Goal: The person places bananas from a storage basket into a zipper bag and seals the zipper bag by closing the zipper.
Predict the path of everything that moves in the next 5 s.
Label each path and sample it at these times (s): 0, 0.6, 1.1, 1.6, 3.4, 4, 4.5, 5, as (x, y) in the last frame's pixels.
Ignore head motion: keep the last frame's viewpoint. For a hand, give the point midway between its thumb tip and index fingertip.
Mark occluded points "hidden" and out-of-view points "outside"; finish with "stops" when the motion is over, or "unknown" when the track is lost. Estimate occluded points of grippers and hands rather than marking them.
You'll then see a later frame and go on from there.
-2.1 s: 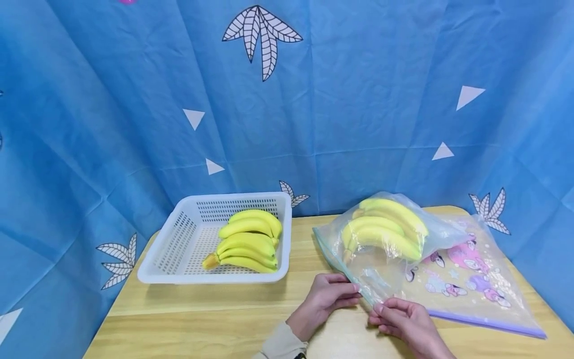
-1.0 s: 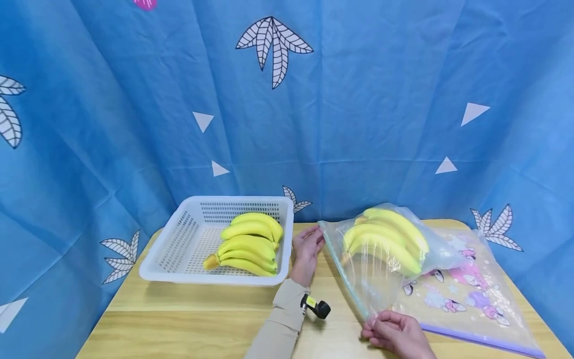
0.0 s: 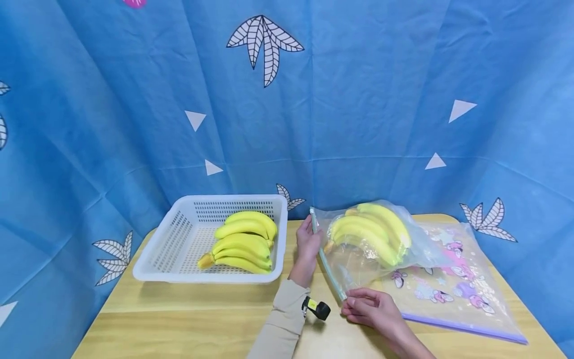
cartoon-printed bag with purple zipper: (454, 282) (454, 282) (454, 282) (457, 278) hidden hidden (424, 204) (388, 233)
left hand: (313, 225) (326, 238) (279, 255) (264, 270) (259, 262) stops
right hand: (344, 299) (400, 306) (434, 324) (449, 322) unknown

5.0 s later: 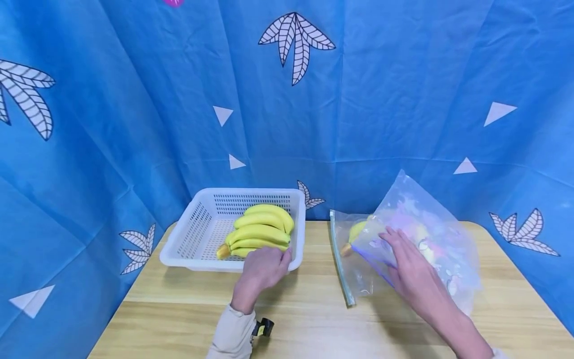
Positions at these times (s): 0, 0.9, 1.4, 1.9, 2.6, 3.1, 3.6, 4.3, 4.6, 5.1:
cartoon-printed bag with purple zipper: (422, 239) (417, 238) (414, 229) (398, 228) (405, 217) (398, 224) stops
left hand: (281, 261) (300, 260) (372, 231) (345, 219) (360, 225) (348, 231) (343, 225) (319, 230) (250, 229) (227, 244)
right hand: (383, 251) (411, 238) (406, 241) (390, 250) (432, 229) (404, 229) (399, 229) (403, 220) (400, 215) (405, 216)

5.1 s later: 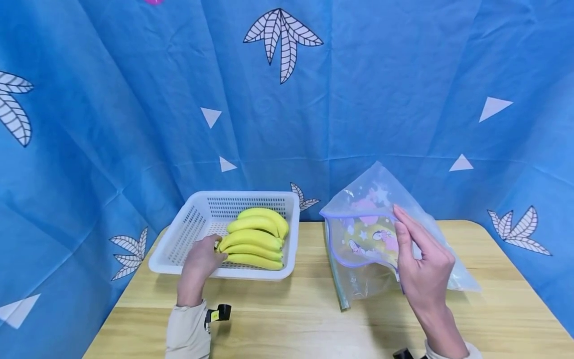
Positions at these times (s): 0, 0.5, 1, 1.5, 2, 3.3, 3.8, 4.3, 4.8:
cartoon-printed bag with purple zipper: (387, 222) (391, 224) (393, 225) (392, 224) (391, 225) (396, 225) (406, 218) (403, 221) (408, 224)
banana bunch with orange stem: (252, 249) (250, 246) (249, 240) (242, 239) (230, 244) (295, 248) (334, 251) (329, 241) (354, 258)
left hand: (219, 247) (220, 231) (214, 232) (216, 227) (205, 231) (257, 225) (298, 235) (292, 232) (324, 250)
right hand: (396, 217) (392, 221) (394, 224) (393, 224) (388, 225) (391, 225) (388, 226) (380, 231) (375, 233)

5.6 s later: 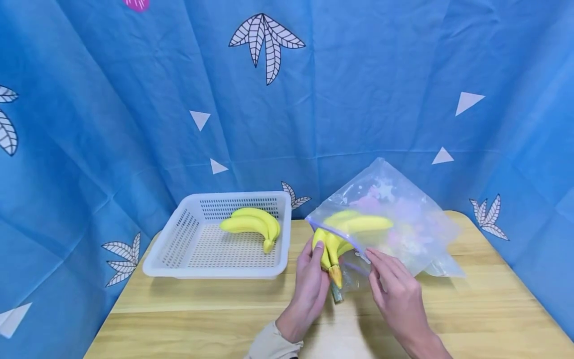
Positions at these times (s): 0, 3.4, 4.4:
banana bunch with orange stem: (350, 229) (376, 191) (376, 189)
left hand: (318, 236) (358, 218) (283, 227)
right hand: (367, 261) (383, 242) (390, 221)

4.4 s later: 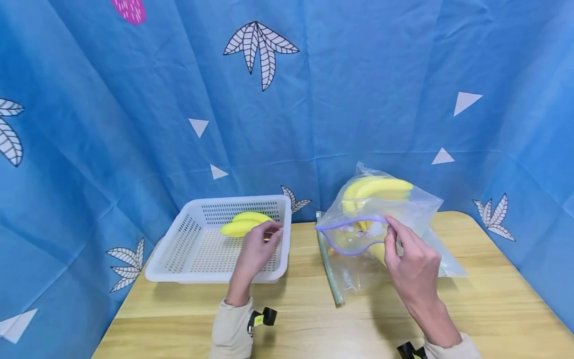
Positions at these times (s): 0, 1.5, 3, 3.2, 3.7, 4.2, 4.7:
banana bunch with yellow stem: (248, 223) (256, 228) (254, 231) (257, 226) stops
left hand: (281, 230) (273, 252) (261, 254) (258, 241) (256, 233) (253, 229) (249, 231)

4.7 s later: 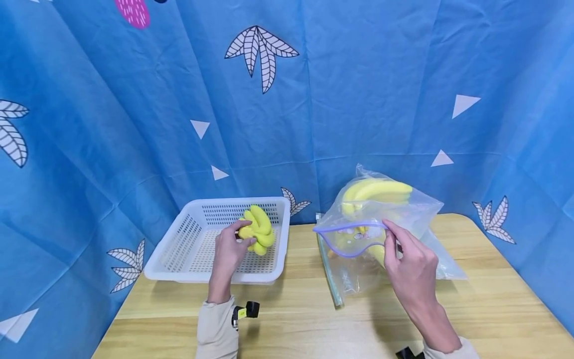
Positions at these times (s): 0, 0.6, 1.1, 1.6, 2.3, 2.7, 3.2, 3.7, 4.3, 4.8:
banana bunch with yellow stem: (258, 229) (260, 224) (271, 219) (273, 216) (321, 267) (333, 258) (342, 247) (341, 244) (342, 242) (356, 237)
left hand: (248, 232) (241, 221) (246, 221) (254, 223) (282, 263) (309, 257) (325, 239) (317, 231) (324, 233) (344, 248)

